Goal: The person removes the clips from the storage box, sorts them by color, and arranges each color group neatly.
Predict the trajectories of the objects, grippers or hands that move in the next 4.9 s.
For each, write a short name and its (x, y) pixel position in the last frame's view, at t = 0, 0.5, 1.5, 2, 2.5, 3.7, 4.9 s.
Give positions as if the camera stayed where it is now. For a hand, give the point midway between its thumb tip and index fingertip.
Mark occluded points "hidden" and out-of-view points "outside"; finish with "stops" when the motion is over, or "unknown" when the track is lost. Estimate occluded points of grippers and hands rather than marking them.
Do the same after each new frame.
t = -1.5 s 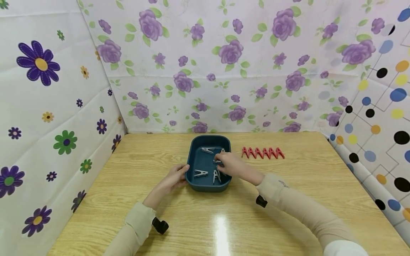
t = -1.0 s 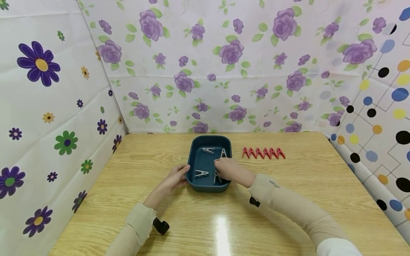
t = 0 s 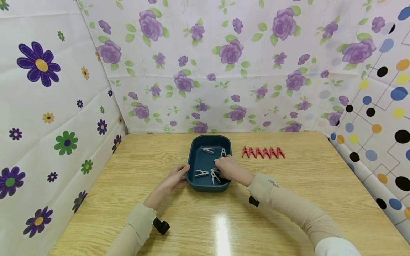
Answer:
white clothespin: (215, 171) (213, 163) (219, 152) (225, 149) (230, 147) (241, 153) (246, 163)
right hand: (217, 170) (213, 163) (218, 153) (223, 151) (228, 149) (238, 155) (244, 166)

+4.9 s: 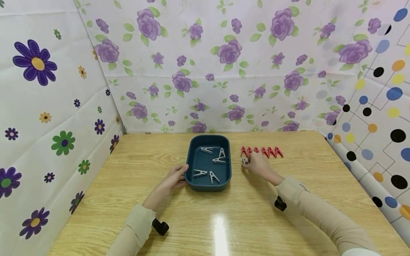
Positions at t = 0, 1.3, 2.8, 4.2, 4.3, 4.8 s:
right hand: (243, 165) (243, 160) (227, 151) (210, 162) (209, 163) (208, 170)

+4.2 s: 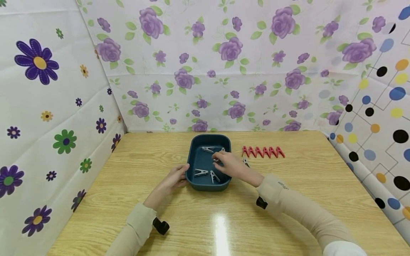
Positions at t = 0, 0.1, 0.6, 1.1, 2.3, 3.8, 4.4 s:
white clothespin: (214, 176) (214, 176) (214, 176) (213, 175) (210, 163) (216, 154) (220, 152)
right hand: (210, 161) (210, 163) (209, 169) (211, 177) (209, 164) (215, 157) (218, 154)

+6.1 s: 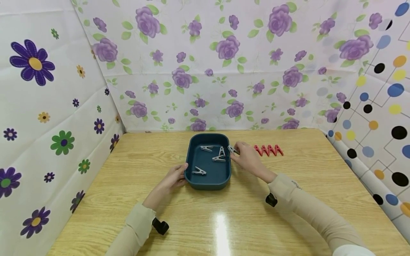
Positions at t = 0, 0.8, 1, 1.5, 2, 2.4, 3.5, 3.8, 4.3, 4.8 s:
white clothespin: (232, 150) (241, 152) (242, 153) (245, 155) (249, 156) (251, 158) (252, 161) stops
right hand: (229, 152) (239, 156) (240, 156) (243, 158) (246, 160) (247, 161) (251, 160) (251, 158) (245, 154) (240, 151)

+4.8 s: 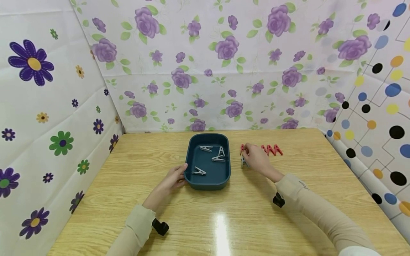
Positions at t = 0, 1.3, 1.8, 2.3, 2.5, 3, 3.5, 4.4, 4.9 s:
right hand: (240, 151) (229, 148) (225, 149) (220, 150) (218, 151) (214, 154) (217, 157) (214, 158) (211, 153)

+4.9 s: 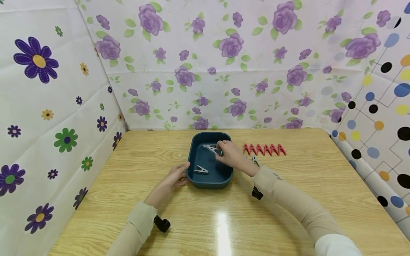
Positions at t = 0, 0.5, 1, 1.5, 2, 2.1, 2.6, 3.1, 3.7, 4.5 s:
white clothespin: (217, 151) (220, 148) (223, 147) (232, 147) (242, 149) (243, 149) (248, 151) (256, 154) (261, 158) (261, 160)
right hand: (214, 152) (218, 150) (221, 151) (229, 149) (239, 151) (240, 152) (245, 155) (253, 158) (258, 161) (260, 162)

